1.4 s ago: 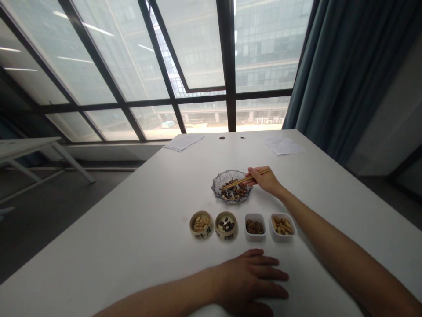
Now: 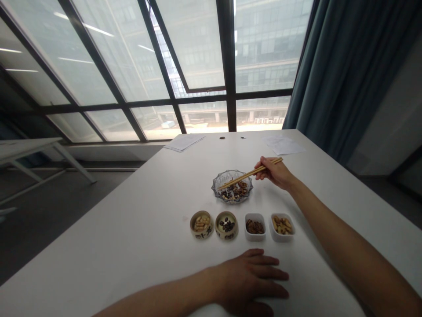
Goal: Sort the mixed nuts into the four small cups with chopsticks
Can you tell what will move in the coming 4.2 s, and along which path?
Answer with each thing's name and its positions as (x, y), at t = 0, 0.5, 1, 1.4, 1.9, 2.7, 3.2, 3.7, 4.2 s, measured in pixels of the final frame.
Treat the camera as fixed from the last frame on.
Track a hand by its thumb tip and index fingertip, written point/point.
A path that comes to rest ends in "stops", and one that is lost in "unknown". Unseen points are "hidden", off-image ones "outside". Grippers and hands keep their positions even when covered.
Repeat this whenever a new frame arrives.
pair of wooden chopsticks: (251, 173) (254, 175) (254, 176) (254, 177) (255, 175) (254, 177) (252, 185) (250, 182) (250, 174)
right hand: (259, 158)/(255, 168) (255, 163)/(255, 171) (253, 165)/(253, 173) (254, 164)/(254, 173) (258, 161)/(257, 170) (253, 164)/(253, 174) (257, 164)/(255, 176) (258, 163)/(255, 174) (250, 165)/(249, 172)

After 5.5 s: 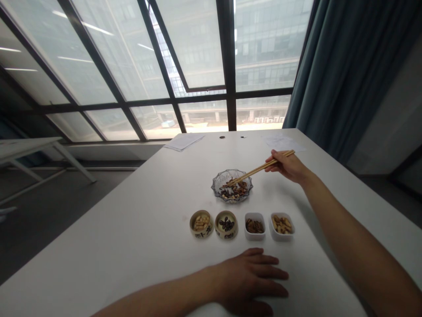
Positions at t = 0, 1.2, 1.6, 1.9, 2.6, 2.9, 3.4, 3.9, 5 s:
pair of wooden chopsticks: (261, 168) (263, 165) (256, 167) (247, 175) (248, 175) (257, 171) (272, 190) (272, 189) (249, 175)
left hand: outside/(287, 297) outside outside/(291, 315) (271, 305)/(284, 299) (269, 309)/(283, 295) outside/(287, 303) outside/(286, 303) (270, 316)/(279, 304) (270, 310)/(262, 297)
right hand: (271, 151)/(267, 161) (273, 148)/(269, 160) (260, 156)/(257, 165) (250, 164)/(248, 172) (250, 163)/(249, 172) (262, 155)/(261, 165) (272, 167)/(274, 179) (273, 165)/(273, 177) (249, 165)/(248, 173)

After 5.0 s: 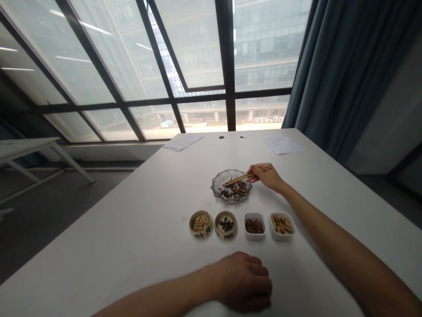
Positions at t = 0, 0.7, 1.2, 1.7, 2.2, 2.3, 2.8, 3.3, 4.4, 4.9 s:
pair of wooden chopsticks: (249, 175) (253, 170) (255, 170) (271, 191) (270, 189) (267, 183) (252, 173) stops
left hand: (271, 311)/(262, 298) (271, 311)/(261, 298) (271, 312)/(260, 297) (270, 310)/(262, 297) (268, 309)/(268, 294) (268, 307)/(269, 293) (268, 304)/(269, 293) (265, 311)/(282, 296) stops
right hand: (249, 165)/(248, 173) (257, 156)/(256, 167) (261, 155)/(261, 164) (272, 166)/(274, 177) (272, 165)/(272, 176) (272, 161)/(271, 171) (254, 160)/(253, 169) (251, 165)/(250, 173) (251, 162)/(252, 172) (253, 161)/(254, 170)

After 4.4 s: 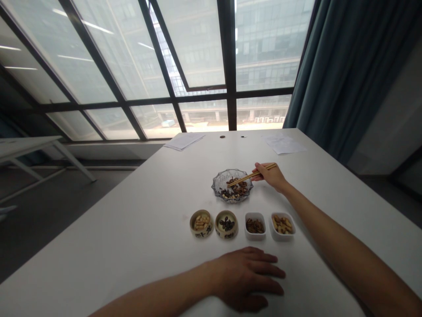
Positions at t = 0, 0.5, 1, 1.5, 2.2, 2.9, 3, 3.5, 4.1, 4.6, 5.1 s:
pair of wooden chopsticks: (253, 175) (253, 174) (254, 174) (254, 174) (253, 175) (252, 174) (252, 174) (254, 172) (250, 189) (251, 186) (251, 186)

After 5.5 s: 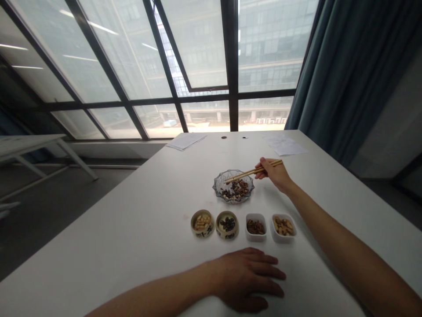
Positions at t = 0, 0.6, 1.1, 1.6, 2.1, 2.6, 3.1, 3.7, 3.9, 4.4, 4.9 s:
pair of wooden chopsticks: (255, 172) (247, 179) (249, 178) (253, 174) (253, 192) (253, 192) (252, 190) (258, 168) (253, 173) (251, 175) (256, 170)
right hand: (259, 158)/(256, 168) (248, 168)/(247, 176) (252, 163)/(251, 174) (261, 154)/(258, 168) (257, 168)/(255, 182) (256, 169)/(255, 182) (258, 166)/(256, 181) (262, 156)/(259, 165) (255, 163)/(254, 170) (252, 167)/(251, 173) (262, 157)/(261, 166)

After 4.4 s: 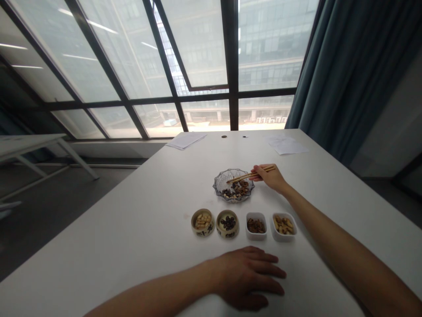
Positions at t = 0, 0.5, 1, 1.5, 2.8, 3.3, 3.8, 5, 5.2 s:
pair of wooden chopsticks: (251, 174) (256, 169) (277, 187) (272, 179) (261, 173) (262, 173) (260, 174) (266, 169) (278, 171)
right hand: (252, 166)/(252, 172) (262, 156)/(261, 165) (279, 164)/(279, 174) (279, 159)/(276, 168) (257, 156)/(261, 170) (260, 154)/(263, 168) (256, 159)/(261, 169) (272, 150)/(271, 162) (286, 150)/(281, 163)

